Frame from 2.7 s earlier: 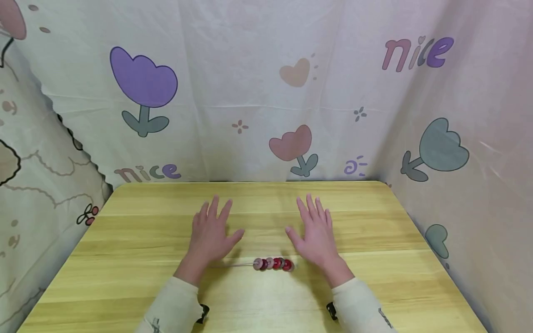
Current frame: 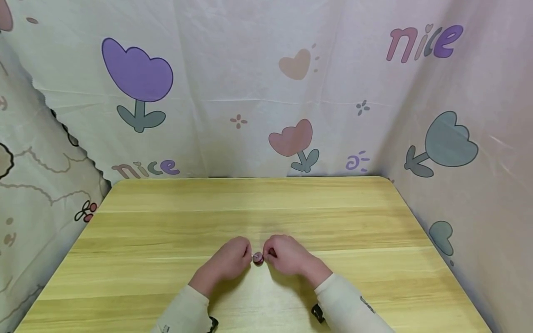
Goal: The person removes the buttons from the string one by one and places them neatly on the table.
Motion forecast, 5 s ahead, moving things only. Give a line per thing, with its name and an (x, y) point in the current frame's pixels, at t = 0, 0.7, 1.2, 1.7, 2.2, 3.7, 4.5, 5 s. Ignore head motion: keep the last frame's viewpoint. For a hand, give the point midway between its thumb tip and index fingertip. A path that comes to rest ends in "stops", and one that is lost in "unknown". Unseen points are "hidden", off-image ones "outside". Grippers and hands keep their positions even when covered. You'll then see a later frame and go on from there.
pale pink button: (257, 257) (260, 249) (260, 248) (260, 248) (258, 248) (239, 247) (229, 246) (221, 245)
dark red button: (261, 260) (263, 250) stops
left hand: (242, 259) (248, 246) (252, 251) (257, 253) (254, 254) (234, 252) (222, 251) (214, 250)

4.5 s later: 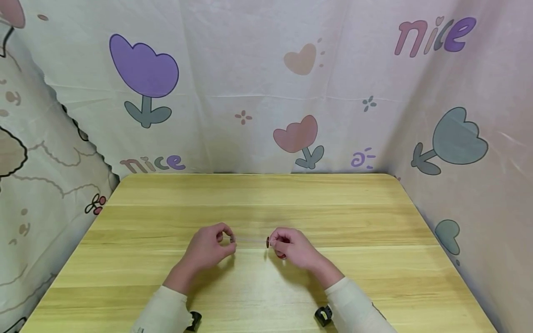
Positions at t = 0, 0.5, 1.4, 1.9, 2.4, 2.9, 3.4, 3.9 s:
pale pink button: (233, 240) (225, 239) (212, 241) (206, 247) (202, 253) stops
left hand: (226, 245) (218, 244) (204, 246) (197, 252) (196, 258) stops

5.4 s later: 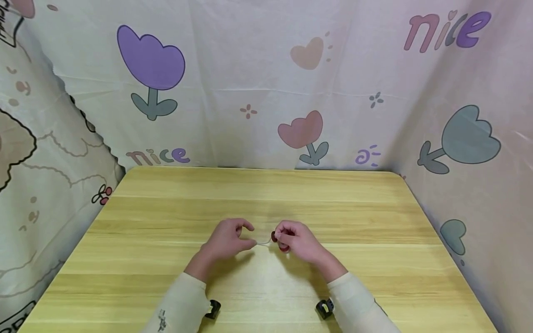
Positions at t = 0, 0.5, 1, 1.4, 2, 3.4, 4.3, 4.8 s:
dark red button: (274, 237) (273, 237) (273, 237) (270, 237) (269, 236) (258, 234) (244, 231) (239, 230)
left hand: (249, 240) (262, 245) (265, 244) (258, 242) (257, 241) (254, 240) (240, 237) (234, 237)

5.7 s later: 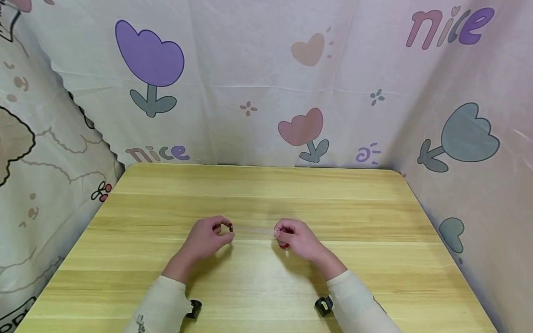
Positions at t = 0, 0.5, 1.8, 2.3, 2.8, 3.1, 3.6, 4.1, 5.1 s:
dark red button: (231, 228) (225, 228) (209, 230) (193, 235) (187, 240) (187, 242) (188, 243) (191, 243) hidden
left hand: (226, 234) (220, 235) (203, 236) (188, 241) (181, 246) (180, 247) (182, 248) (183, 247) (197, 233)

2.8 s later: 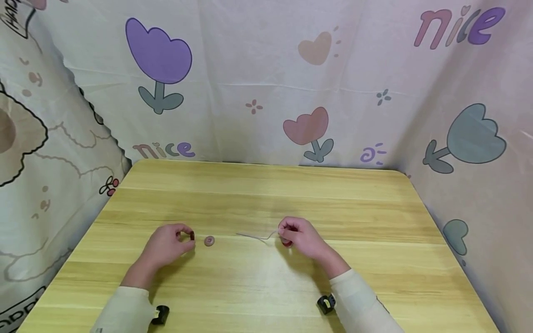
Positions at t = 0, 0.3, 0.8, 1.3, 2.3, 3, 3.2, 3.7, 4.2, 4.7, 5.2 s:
left hand: (186, 241) (185, 242) (187, 244) (188, 242) (202, 229) (236, 220) (244, 224) (261, 232) (267, 238) (269, 238) (260, 231)

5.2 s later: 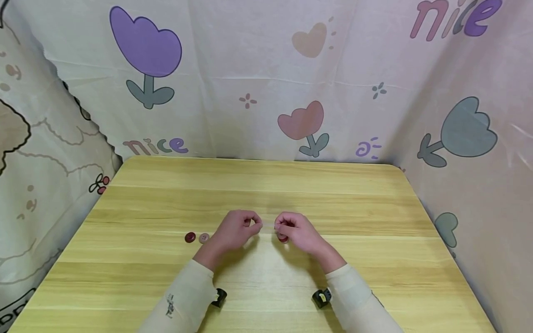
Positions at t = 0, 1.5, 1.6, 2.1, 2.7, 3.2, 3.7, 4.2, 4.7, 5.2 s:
left hand: (255, 228) (242, 230) (243, 230) (261, 233) (257, 233) (253, 231) (251, 234) (254, 234) (264, 231) (262, 230)

